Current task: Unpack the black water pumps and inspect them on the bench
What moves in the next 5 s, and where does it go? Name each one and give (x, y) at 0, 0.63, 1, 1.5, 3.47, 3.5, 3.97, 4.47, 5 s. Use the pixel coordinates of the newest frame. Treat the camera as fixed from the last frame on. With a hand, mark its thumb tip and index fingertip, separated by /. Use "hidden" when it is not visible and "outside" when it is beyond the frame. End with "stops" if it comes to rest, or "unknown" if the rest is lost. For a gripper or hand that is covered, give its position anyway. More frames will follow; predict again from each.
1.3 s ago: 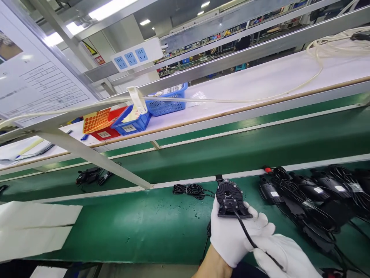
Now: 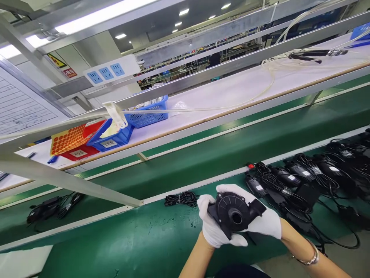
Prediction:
black water pump with power cord: hidden hidden hidden hidden hidden hidden (226, 129) (228, 136) (229, 144)
right hand: (231, 227)/(220, 189) (239, 214)/(230, 200) (236, 211)/(228, 187) (234, 220)/(225, 204) unknown

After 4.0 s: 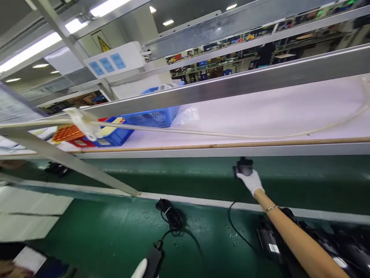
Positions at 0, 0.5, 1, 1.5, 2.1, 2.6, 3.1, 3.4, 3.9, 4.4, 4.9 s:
black water pump with power cord: (244, 168) (214, 171) (182, 174) stops

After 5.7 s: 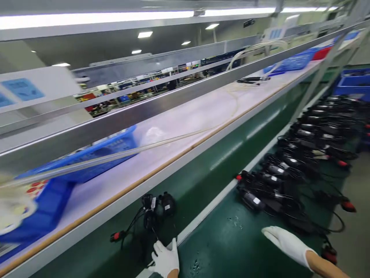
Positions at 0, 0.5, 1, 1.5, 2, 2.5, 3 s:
black water pump with power cord: (252, 199) (251, 194) (249, 218) (242, 272) outside outside outside
left hand: (167, 237)/(160, 236) (191, 210)/(193, 209) (237, 222)/(241, 217) (222, 273)/(225, 250) outside outside outside
right hand: (261, 235)/(255, 235) (255, 207)/(248, 191) (258, 231)/(246, 210) (277, 200)/(267, 191) (283, 190)/(279, 189) (303, 272)/outside (253, 244)/(260, 252)

